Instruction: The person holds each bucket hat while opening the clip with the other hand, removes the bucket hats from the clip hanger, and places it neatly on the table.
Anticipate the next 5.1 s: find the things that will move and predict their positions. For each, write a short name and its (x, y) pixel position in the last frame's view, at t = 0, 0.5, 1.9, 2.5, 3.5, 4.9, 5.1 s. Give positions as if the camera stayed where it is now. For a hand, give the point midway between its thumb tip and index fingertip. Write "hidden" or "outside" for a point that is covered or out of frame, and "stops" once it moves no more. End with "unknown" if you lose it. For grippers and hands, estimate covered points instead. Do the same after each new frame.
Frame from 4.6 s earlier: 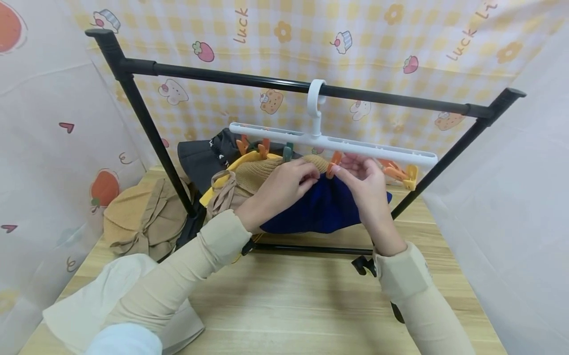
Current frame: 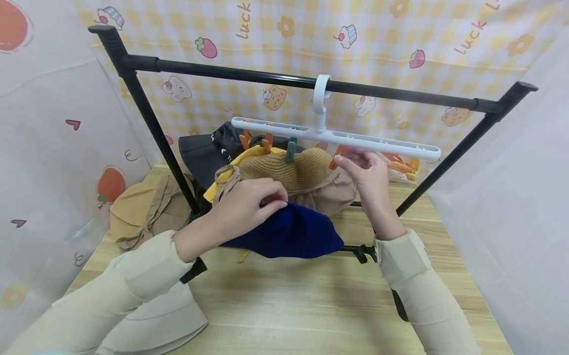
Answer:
navy blue bucket hat: (284, 232) (263, 257) (239, 270) (250, 280) (241, 277) (236, 278) (237, 281)
left hand: (282, 204) (262, 234) (229, 235) (255, 255) (239, 239) (215, 253) (211, 248)

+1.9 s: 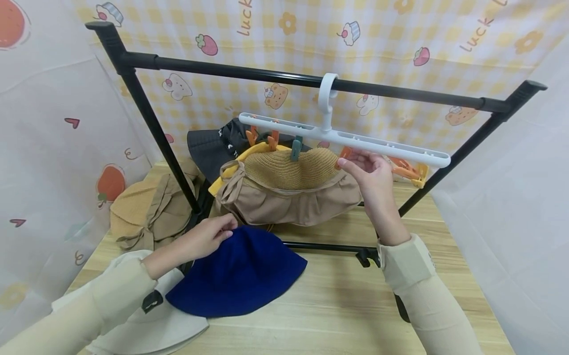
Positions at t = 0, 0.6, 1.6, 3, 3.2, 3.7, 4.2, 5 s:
navy blue bucket hat: (240, 272) (251, 283) (242, 279) (237, 280) stops
straw hat with beige fabric brim: (291, 185) (291, 185) (291, 185) (291, 185) (291, 185) (291, 185) (291, 185) (302, 192)
left hand: (230, 235) (256, 256) (239, 240) (216, 253) (211, 248) (238, 215) (276, 156) (291, 159)

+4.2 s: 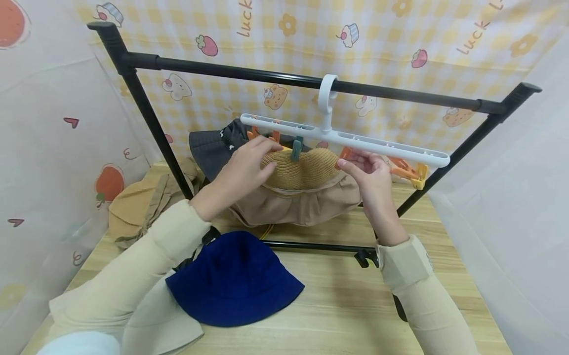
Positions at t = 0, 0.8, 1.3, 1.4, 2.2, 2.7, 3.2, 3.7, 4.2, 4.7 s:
straw hat with beige fabric brim: (293, 186) (301, 191) (311, 200) (312, 200) (309, 204) stops
white clip hanger: (339, 138) (346, 138) (355, 138) stops
left hand: (276, 156) (290, 159) (296, 166) stops
right hand: (342, 156) (350, 153) (334, 157) (331, 153) (337, 145) (341, 146) (328, 147) (307, 150) (308, 148) (310, 145)

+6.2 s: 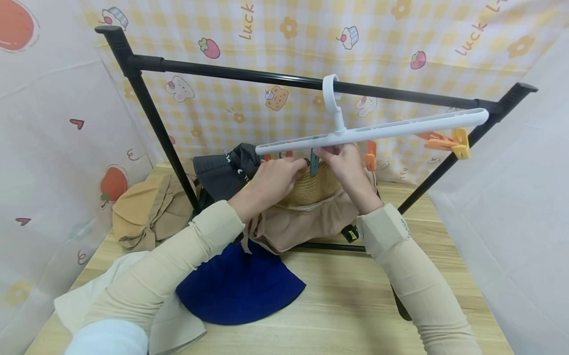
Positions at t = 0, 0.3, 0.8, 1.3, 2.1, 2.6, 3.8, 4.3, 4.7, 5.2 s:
straw hat with beige fabric brim: (304, 204) (303, 205) (302, 209) (304, 206) (306, 214) (322, 230) (342, 280) (358, 295) (353, 291) (353, 299)
white clip hanger: (360, 134) (360, 134) (363, 132) (363, 131) (365, 131) (364, 129) stops
left hand: (299, 172) (299, 171) (296, 182) (301, 181) (304, 183) (319, 201) (343, 255) (356, 264) (342, 248) (332, 260)

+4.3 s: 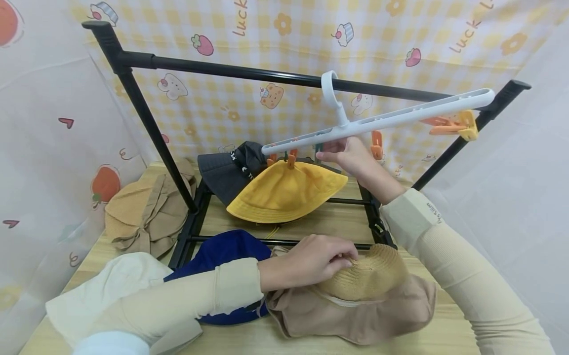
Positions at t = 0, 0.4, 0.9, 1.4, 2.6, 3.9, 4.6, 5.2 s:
straw hat with beige fabric brim: (354, 294) (350, 290) (350, 298) (343, 295) (337, 291) stops
yellow bucket hat: (287, 191) (287, 191) (287, 191) (287, 191) (287, 191) (292, 197) (294, 200) (305, 204)
white clip hanger: (365, 125) (365, 125) (364, 126) (363, 127) (364, 129) (366, 128) (371, 131) (379, 130)
left hand: (352, 263) (338, 246) (329, 258) (321, 254) (282, 160) (289, 157) (288, 157) (295, 160)
right hand: (316, 148) (316, 148) (316, 150) (315, 150) (315, 149) (305, 165) (299, 173) (308, 175)

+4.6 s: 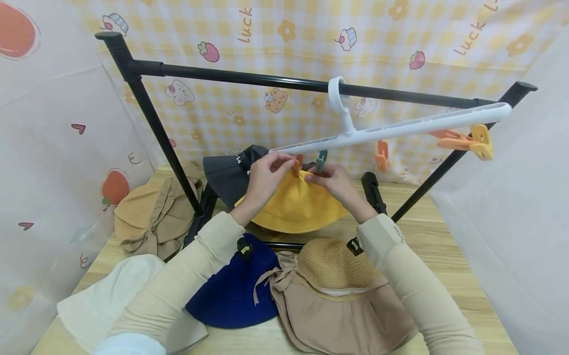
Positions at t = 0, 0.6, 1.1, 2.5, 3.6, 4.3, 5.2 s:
yellow bucket hat: (298, 202) (309, 207) (311, 208) (308, 206) (308, 207) (300, 213) (310, 212)
white clip hanger: (374, 134) (382, 133) (388, 137) (379, 140) (376, 141) (366, 138) (358, 135)
left hand: (291, 160) (298, 162) (303, 160) (299, 160) (301, 155) (292, 149) (286, 150)
right hand: (303, 176) (312, 177) (317, 178) (313, 177) (313, 180) (309, 192) (331, 192)

